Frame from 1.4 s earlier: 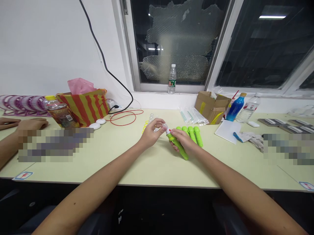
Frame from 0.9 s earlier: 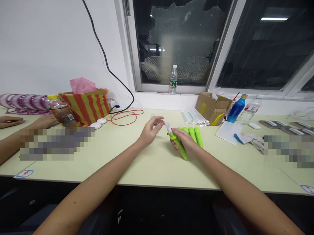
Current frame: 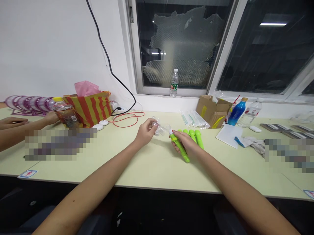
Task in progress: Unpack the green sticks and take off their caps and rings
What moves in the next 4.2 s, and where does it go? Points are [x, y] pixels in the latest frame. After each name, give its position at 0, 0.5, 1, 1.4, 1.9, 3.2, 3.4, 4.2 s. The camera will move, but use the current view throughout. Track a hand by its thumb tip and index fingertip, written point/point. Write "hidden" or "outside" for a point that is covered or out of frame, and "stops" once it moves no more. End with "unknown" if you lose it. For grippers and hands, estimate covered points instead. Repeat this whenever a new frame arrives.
green stick: [181, 148] [180, 151] [177, 149] [176, 148] [177, 146] [177, 146] [177, 145] [176, 139]
clear plastic cap: [158, 128] [158, 127] [164, 133] [164, 130] [165, 127] [167, 126] [167, 125] [163, 124]
left hand: [158, 126]/[157, 124] [155, 122]/[155, 120] [164, 129]/[163, 126] [165, 129]/[162, 124] [169, 132]/[166, 127] [170, 133]/[170, 127] [170, 132]/[170, 130] [170, 132]/[167, 128]
right hand: [174, 131]/[172, 137] [170, 135]/[169, 142] [169, 145]/[168, 140] [170, 142]/[167, 133] [171, 141]/[170, 131] [170, 140]/[172, 130] [169, 139]/[172, 131] [169, 136]/[173, 139]

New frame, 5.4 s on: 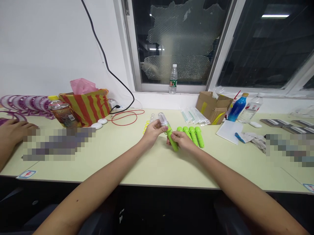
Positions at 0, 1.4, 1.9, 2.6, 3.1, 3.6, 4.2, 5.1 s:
green stick: [172, 139] [174, 134] [176, 143] [174, 136] [175, 142] [177, 138] [175, 134] [166, 136]
clear plastic cap: [163, 119] [165, 119] [170, 124] [166, 123] [171, 125] [169, 120] [176, 114] [168, 115]
left hand: [168, 127]/[166, 124] [165, 104]/[166, 111] [177, 106]/[170, 117] [165, 107]/[164, 117] [176, 106]/[172, 118] [167, 106]/[172, 115] [179, 120]/[174, 117] unknown
right hand: [169, 134]/[170, 141] [168, 133]/[173, 136] [168, 143]/[175, 144] [168, 139]/[174, 140] [169, 147]/[176, 145] [174, 137]/[178, 141] [168, 139]/[169, 132] [186, 117]/[188, 113]

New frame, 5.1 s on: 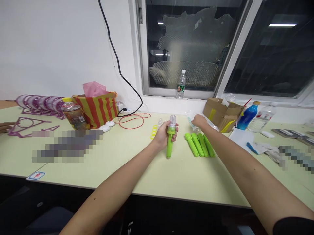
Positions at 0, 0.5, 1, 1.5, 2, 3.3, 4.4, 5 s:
green stick: [176, 142] [170, 143] [170, 142] [162, 128] [166, 124] [170, 134] [187, 123] [196, 134]
clear plastic cap: [178, 121] [174, 122] [168, 119] [165, 106] [168, 102] [172, 109] [178, 98] [187, 108]
clear plastic bag with teal strip: [193, 122] [189, 121] [185, 115] [187, 118] [188, 133] [210, 157] [213, 162] [214, 160]
right hand: [193, 123]/[196, 119] [184, 126]/[194, 120] [185, 123]/[192, 113] [193, 134]/[197, 119] [199, 131]/[192, 124] [193, 136]/[186, 132] [195, 139]/[184, 133] [197, 137]/[186, 131]

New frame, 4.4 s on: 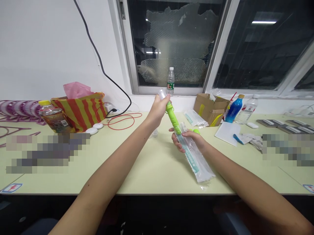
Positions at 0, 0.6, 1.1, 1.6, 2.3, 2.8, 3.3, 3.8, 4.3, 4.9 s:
green stick: [173, 119] [182, 130] [184, 134] [187, 137] [192, 149] [194, 154] [193, 157] [180, 154] [178, 158] [176, 158]
clear plastic cap: [163, 95] [172, 105] [175, 109] [178, 112] [183, 125] [185, 129] [186, 130] [177, 129] [174, 133] [175, 132]
clear plastic bag with teal strip: [195, 155] [195, 154] [196, 152] [195, 152] [194, 150] [195, 152] [193, 153] [181, 150] [179, 153] [177, 153]
left hand: [170, 95]/[168, 98] [181, 110]/[173, 100] [184, 114]/[176, 105] [186, 117]/[179, 107] [179, 113]/[182, 117] [185, 122]/[187, 122] [187, 124]/[185, 123] [180, 122]/[178, 121] [176, 123]/[175, 123] [173, 124]/[172, 122]
right hand: [182, 135]/[171, 130] [184, 133]/[173, 128] [185, 133]/[174, 127] [185, 132]/[176, 126] [186, 130]/[178, 124] [187, 128]/[183, 128] [188, 126]/[182, 127] [177, 128]/[174, 127] [175, 130]/[173, 131] [177, 128]/[175, 131]

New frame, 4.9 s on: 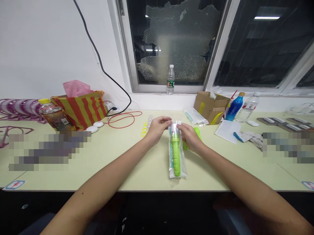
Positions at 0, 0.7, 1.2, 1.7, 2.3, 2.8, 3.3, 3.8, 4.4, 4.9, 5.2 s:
green stick: [176, 156] [180, 158] [181, 158] [179, 157] [182, 158] [188, 157] [185, 158] [186, 132] [187, 113] [178, 116] [172, 115]
clear plastic cap: [175, 130] [177, 131] [178, 130] [178, 130] [178, 131] [179, 131] [179, 131] [167, 119] [168, 106] hidden hidden
clear plastic bag with teal strip: [177, 151] [180, 153] [181, 153] [180, 153] [182, 154] [187, 153] [185, 153] [183, 132] [183, 113] [178, 116] [173, 117]
left hand: [173, 122]/[172, 120] [174, 123]/[174, 120] [172, 125]/[174, 125] [172, 125]/[175, 125] [177, 125]/[173, 129] [178, 127]/[176, 133] [176, 125]/[176, 131] [164, 115]/[164, 118] [167, 117]/[168, 122] [171, 137]/[171, 140] [172, 138]/[172, 141]
right hand: [177, 126]/[175, 129] [182, 125]/[180, 122] [183, 126]/[185, 126] [185, 127]/[185, 128] [182, 127]/[185, 124] [182, 126]/[183, 129] [183, 126]/[184, 129] [186, 122]/[176, 131] [198, 114]/[194, 113] [179, 112]/[179, 112] [175, 114]/[176, 114]

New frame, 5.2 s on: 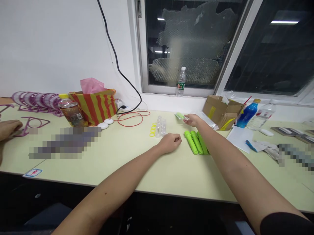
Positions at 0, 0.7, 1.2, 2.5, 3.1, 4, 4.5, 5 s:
green stick: [191, 142] [191, 142] [189, 141] [182, 136] [185, 134] [183, 137] stops
small white light insert: hidden hidden hidden [176, 124] [164, 129] hidden hidden hidden
yellow ring: [152, 135] [152, 135] [152, 135] [152, 135] [152, 135] [177, 126] [177, 130] [178, 130]
left hand: [181, 140]/[181, 144] [175, 132]/[176, 134] [164, 128]/[166, 126] [175, 125]/[175, 119] [150, 130]/[148, 129] [173, 127]/[174, 129] [172, 130]/[174, 132] [174, 131]/[175, 134]
right hand: [184, 116]/[185, 116] [189, 122]/[188, 123] [185, 139]/[187, 136] [176, 138]/[175, 130] [181, 136]/[179, 130] [176, 137]/[177, 121] [177, 138]/[175, 124] [176, 137]/[172, 128]

